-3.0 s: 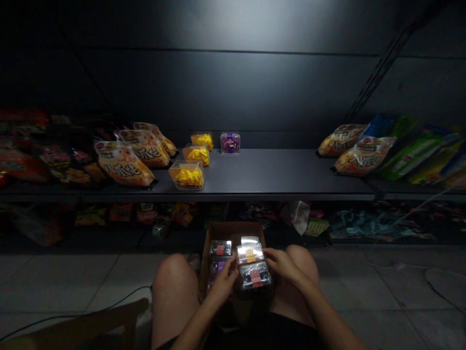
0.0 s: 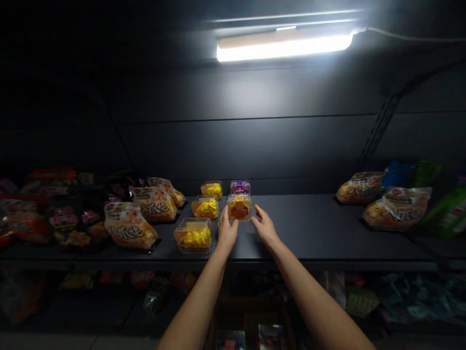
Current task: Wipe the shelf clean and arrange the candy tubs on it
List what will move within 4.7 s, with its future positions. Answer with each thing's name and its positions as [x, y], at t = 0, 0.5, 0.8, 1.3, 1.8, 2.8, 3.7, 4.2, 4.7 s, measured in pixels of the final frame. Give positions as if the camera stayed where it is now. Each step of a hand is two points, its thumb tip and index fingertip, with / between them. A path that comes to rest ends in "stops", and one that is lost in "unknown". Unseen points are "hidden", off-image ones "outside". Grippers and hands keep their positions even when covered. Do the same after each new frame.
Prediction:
dark red candy tub: outside outside outside outside outside [242, 247] [238, 233] stops
left hand: [238, 220]/[229, 205] outside/[245, 327] outside outside outside [232, 265]/[222, 242] [233, 242]/[220, 224] [232, 346]/[229, 318] outside/[224, 329]
right hand: [252, 217]/[253, 205] [293, 335]/[283, 323] outside outside outside [258, 259]/[258, 242] [251, 240]/[252, 226] [261, 334]/[254, 321] outside/[235, 335]

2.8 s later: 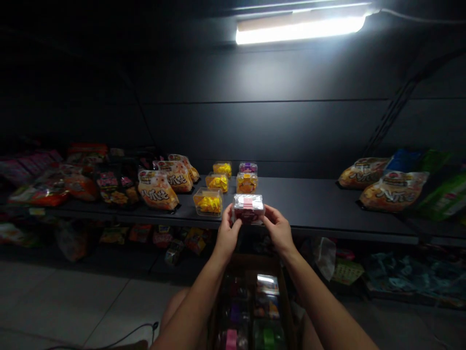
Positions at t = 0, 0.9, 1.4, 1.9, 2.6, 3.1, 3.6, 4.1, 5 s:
dark red candy tub: [234, 285] [234, 285] [234, 285] [236, 286] [245, 278] [277, 249] [291, 201] [280, 183] [273, 171]
left hand: [240, 219]/[232, 203] [240, 207]/[230, 193] [237, 278]/[234, 263] [238, 289]/[230, 272] [234, 272]/[233, 260] [264, 250]/[256, 236] [283, 210]/[274, 196] [279, 199]/[269, 186] [278, 200]/[281, 192]
right hand: [261, 215]/[261, 205] [256, 206]/[257, 196] [259, 273]/[254, 265] [245, 296]/[239, 277] [257, 260]/[254, 253] [288, 255]/[287, 233] [298, 207]/[301, 191] [285, 186]/[287, 175] [276, 173]/[281, 165]

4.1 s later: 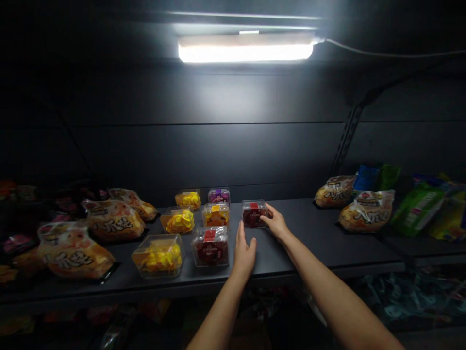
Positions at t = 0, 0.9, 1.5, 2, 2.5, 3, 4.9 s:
dark red candy tub: [255, 214] [247, 198] stops
purple candy tub: outside outside outside outside outside outside [249, 216]
left hand: [255, 238]/[242, 220] [254, 240]/[257, 229] outside/[226, 342] outside outside outside [256, 231]/[235, 215]
right hand: [261, 217]/[262, 202] [250, 199]/[255, 189] [265, 342]/[260, 322] outside outside outside [262, 225]/[261, 213]

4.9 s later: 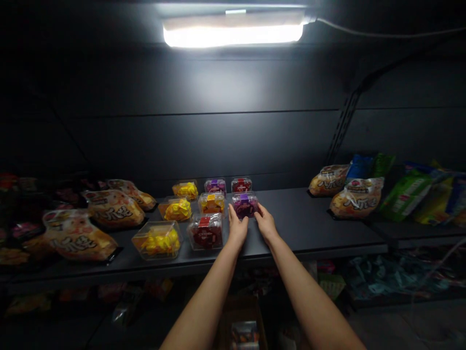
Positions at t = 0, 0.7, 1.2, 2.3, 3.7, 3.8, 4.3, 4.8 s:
pink candy tub: outside outside outside outside [249, 230] stops
left hand: [249, 217]/[230, 203] outside/[193, 331] outside outside [247, 245]/[235, 224] [248, 245]/[234, 224] [224, 342]/[219, 314] outside/[236, 336]
right hand: [255, 212]/[255, 202] [258, 261]/[258, 245] outside [231, 349]/[233, 329] [260, 244]/[262, 227] [259, 244]/[262, 226] [262, 317]/[255, 304] [248, 346]/[243, 336]

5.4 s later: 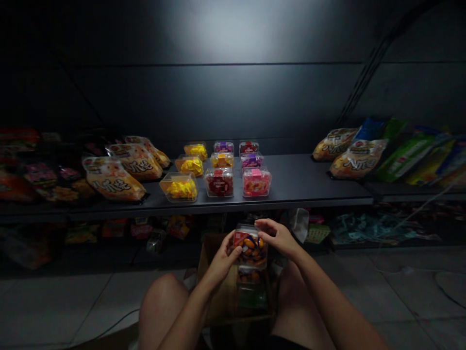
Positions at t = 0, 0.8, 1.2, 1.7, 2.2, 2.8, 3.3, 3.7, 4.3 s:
multicolored candy tub: [250, 245] [298, 188] [287, 169] [274, 152] [273, 151] stops
multicolored candy tub: [250, 275] [250, 275] [250, 275] [250, 275] [250, 275] [250, 275] [245, 271] [243, 258] [269, 232]
left hand: [240, 245]/[236, 231] [289, 212]/[286, 190] [288, 210]/[295, 195] [289, 211]/[294, 198] [289, 210]/[294, 197] [242, 268]/[239, 252] [243, 281]/[241, 267] [234, 264]/[233, 246] [258, 244]/[251, 226]
right hand: [260, 233]/[256, 222] [306, 196]/[313, 182] [291, 171]/[295, 161] [277, 155]/[281, 146] unknown

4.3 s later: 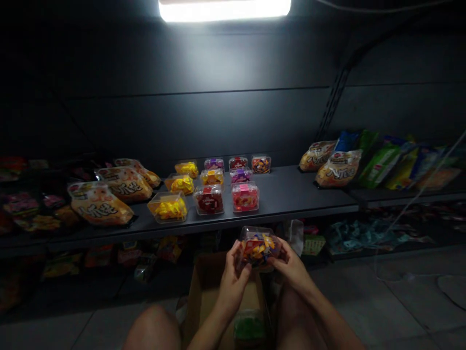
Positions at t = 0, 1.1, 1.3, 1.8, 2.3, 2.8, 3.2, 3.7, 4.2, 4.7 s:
multicolored candy tub: [258, 249] [268, 178] stops
green candy tub: [248, 327] [248, 327] [248, 327] [248, 327] [243, 324] [240, 302] [249, 272] [283, 223] [278, 198] [275, 194]
left hand: [248, 263]/[240, 244] [279, 213]/[272, 196] [279, 213]/[274, 197] [242, 272]/[240, 256] [232, 336]/[230, 309] [226, 306]/[227, 284] [237, 274]/[232, 261] [275, 240]/[266, 219] [282, 213]/[266, 196] [281, 210]/[263, 193]
right hand: [268, 257]/[270, 238] [273, 182]/[275, 172] [273, 180]/[275, 171] [271, 235]/[270, 224] [251, 333]/[238, 313] [244, 290]/[238, 272] [261, 283]/[262, 256] [292, 232]/[294, 216] [288, 202]/[288, 189] [284, 198]/[285, 185]

